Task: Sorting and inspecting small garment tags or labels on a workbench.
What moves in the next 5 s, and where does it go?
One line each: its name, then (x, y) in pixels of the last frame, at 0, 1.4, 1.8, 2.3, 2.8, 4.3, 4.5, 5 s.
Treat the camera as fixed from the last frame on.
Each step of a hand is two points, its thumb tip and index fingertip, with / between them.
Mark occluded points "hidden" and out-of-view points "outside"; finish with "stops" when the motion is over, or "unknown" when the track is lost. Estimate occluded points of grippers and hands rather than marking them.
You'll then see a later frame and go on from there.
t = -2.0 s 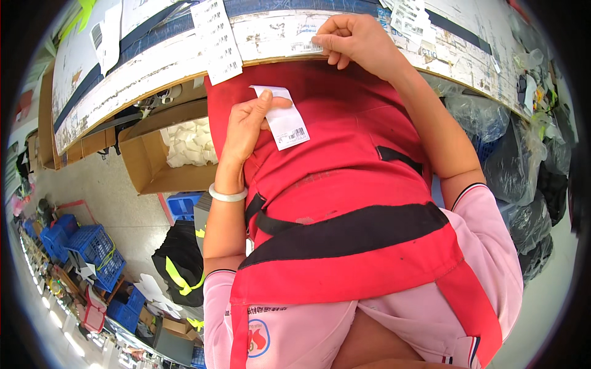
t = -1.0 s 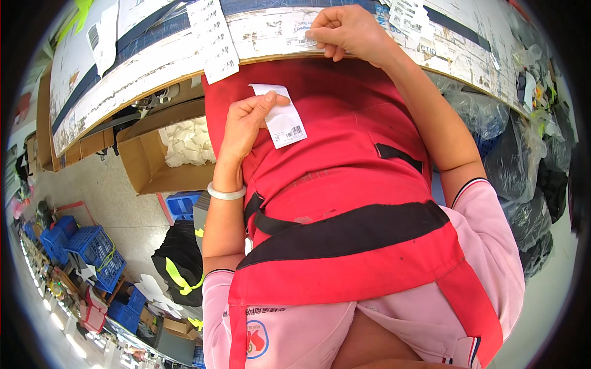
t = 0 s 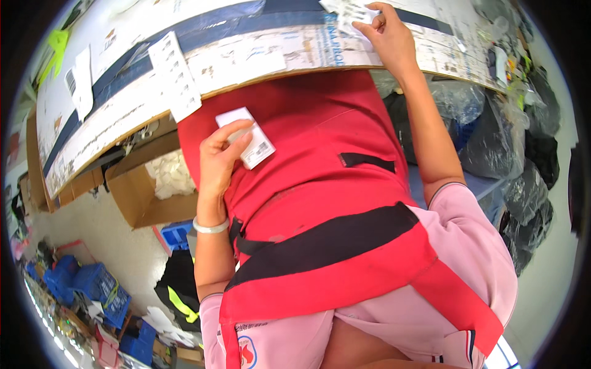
white barcode label backing strip: (247, 137) (244, 130) (244, 131) (244, 130) hidden (239, 138) (218, 148) (149, 176)
small barcode sticker: hidden (257, 67) (256, 66) (256, 67) (255, 67) (308, 55) (361, 22) hidden
left hand: (248, 137)/(249, 124) (237, 121)/(255, 128) stops
right hand: (353, 28)/(363, 19) (263, 56)/(270, 60) (263, 58)/(270, 60) (263, 57)/(270, 60) (261, 58)/(269, 61) (319, 57)/(316, 53) (377, 17)/(381, 8) (219, 111)/(205, 90)

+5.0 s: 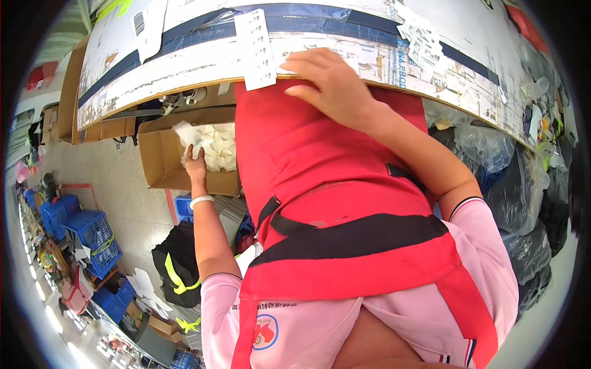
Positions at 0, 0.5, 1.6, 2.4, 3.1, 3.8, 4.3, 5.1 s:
white barcode label backing strip: (255, 49) (258, 44) (287, 132) stops
small barcode sticker: hidden hidden hidden hidden (344, 61) (335, 64) (334, 63) (424, 53)
left hand: (202, 148)/(192, 143) (219, 121)/(216, 115) (290, 105)/(295, 104) (300, 109)/(300, 102) (291, 101)/(297, 103) stops
right hand: (295, 91)/(288, 68) (276, 76)/(272, 71) (310, 95)/(307, 98) (321, 95)/(315, 102) (356, 56)/(356, 61) (343, 59)/(347, 64) (342, 58)/(346, 64) (429, 55)/(430, 61)

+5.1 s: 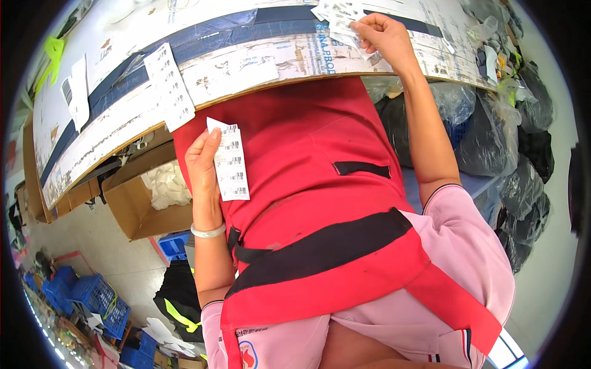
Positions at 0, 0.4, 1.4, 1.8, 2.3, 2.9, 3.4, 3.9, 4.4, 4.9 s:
white barcode label backing strip: (230, 160) (236, 154) (238, 160) (238, 158) (238, 157) (238, 158) (238, 158) (235, 162) (232, 158) (244, 144)
small barcode sticker: hidden hidden (241, 88) (250, 75) (250, 75) (250, 76) (249, 76) (316, 39) hidden hidden
left hand: (217, 132)/(224, 129) (224, 128)/(229, 123) (210, 121)/(222, 124) (214, 119)/(226, 123) (214, 119)/(226, 123) (215, 119)/(225, 122) (214, 119)/(225, 122) (210, 122)/(223, 126) (198, 122)/(213, 119) (232, 127)/(238, 113)
right hand: (350, 28)/(354, 34) (357, 33)/(374, 29) (255, 79)/(256, 81) (261, 63)/(265, 68) (261, 64)/(263, 68) (260, 64)/(264, 68) (260, 64)/(264, 68) (333, 35)/(333, 39) (305, 75)/(305, 74) (253, 132)/(254, 136)

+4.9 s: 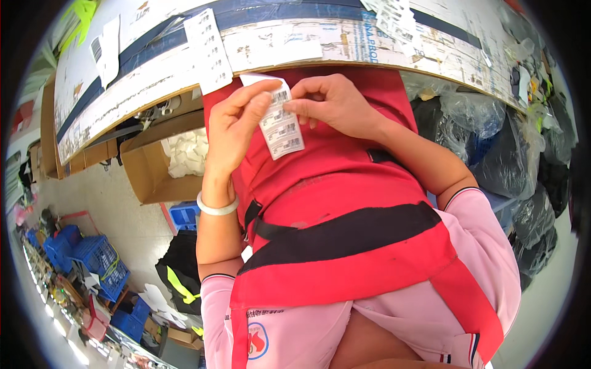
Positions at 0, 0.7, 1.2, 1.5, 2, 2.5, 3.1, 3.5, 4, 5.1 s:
white barcode label backing strip: (278, 117) (275, 129) (273, 126) (272, 126) (272, 126) (274, 126) (273, 126) (271, 127) (271, 127) (281, 113)
small barcode sticker: hidden (291, 53) (290, 51) (289, 52) (289, 52) (294, 50) (396, 29) hidden hidden hidden
left hand: (269, 98)/(276, 86) (256, 93)/(277, 102) (255, 92)/(271, 97) (255, 93)/(271, 96) (257, 93)/(271, 96) (257, 93)/(271, 95) (256, 93)/(268, 95) (254, 95)/(267, 95) (254, 95)/(267, 95) (258, 103)/(275, 114)
right hand: (289, 107)/(289, 111) (305, 46)/(307, 51) (298, 43)/(304, 48) (301, 42)/(306, 48) (300, 42)/(307, 49) (306, 39)/(311, 47) (404, 28)/(414, 27) (338, 34)/(327, 34) (335, 38)/(325, 40) (295, 82)/(295, 82)

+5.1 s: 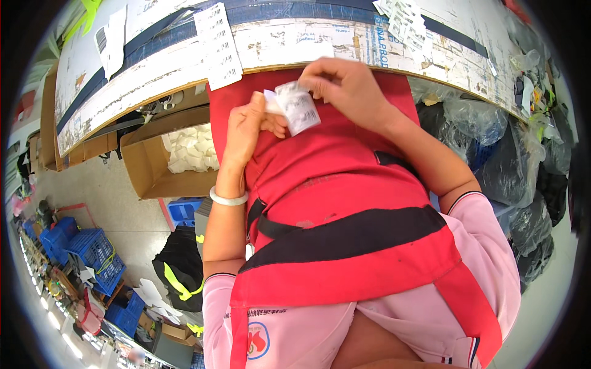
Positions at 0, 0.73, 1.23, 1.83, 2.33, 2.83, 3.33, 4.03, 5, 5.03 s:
white barcode label backing strip: (292, 111) (273, 125) (273, 124) (266, 129) (276, 122) (277, 109) (277, 119) (278, 119) (271, 118) (271, 117)
small barcode sticker: hidden (304, 52) (303, 52) (397, 31) hidden hidden hidden hidden hidden hidden
small barcode sticker: hidden hidden hidden hidden hidden hidden (310, 53) (304, 52) (362, 28) (379, 26)
left hand: (269, 100)/(285, 112) (261, 89)/(280, 102) (261, 89)/(279, 101) (264, 125)/(265, 104) (273, 122)/(273, 108) (286, 118)/(288, 110) (261, 96)/(281, 111) (269, 98)/(282, 110) (270, 111)/(275, 104) (270, 115)/(273, 103)
right hand: (309, 81)/(308, 81) (314, 44)/(318, 49) (314, 45)/(316, 51) (409, 30)/(410, 33) (336, 89)/(336, 86) (300, 102)/(301, 104) (322, 47)/(322, 52) (314, 45)/(318, 49) (381, 29)/(380, 34) (396, 28)/(394, 31)

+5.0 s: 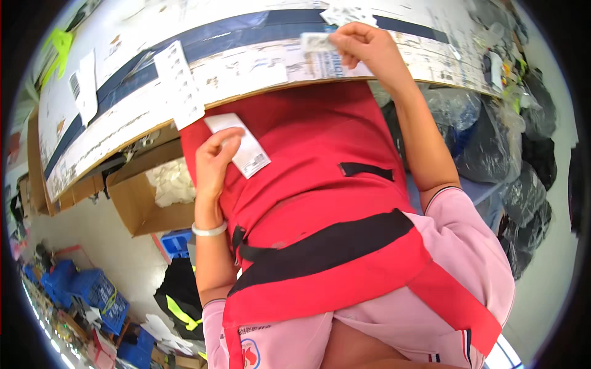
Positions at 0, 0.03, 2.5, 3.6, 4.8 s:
white barcode label backing strip: (240, 145) (240, 144) (245, 133) (179, 149) hidden
white barcode label backing strip: (179, 85) (179, 85) (179, 85) (179, 85) (189, 130)
small barcode sticker: (317, 42) (334, 36) hidden hidden hidden
left hand: (238, 137)/(243, 130) (239, 141)/(241, 130) (241, 130)/(254, 132) (173, 169)/(171, 158) (196, 131)/(208, 122)
right hand: (336, 39)/(335, 44) (350, 34)/(350, 38) (269, 66)/(275, 69) (356, 44)/(358, 36) (229, 145)/(233, 139)

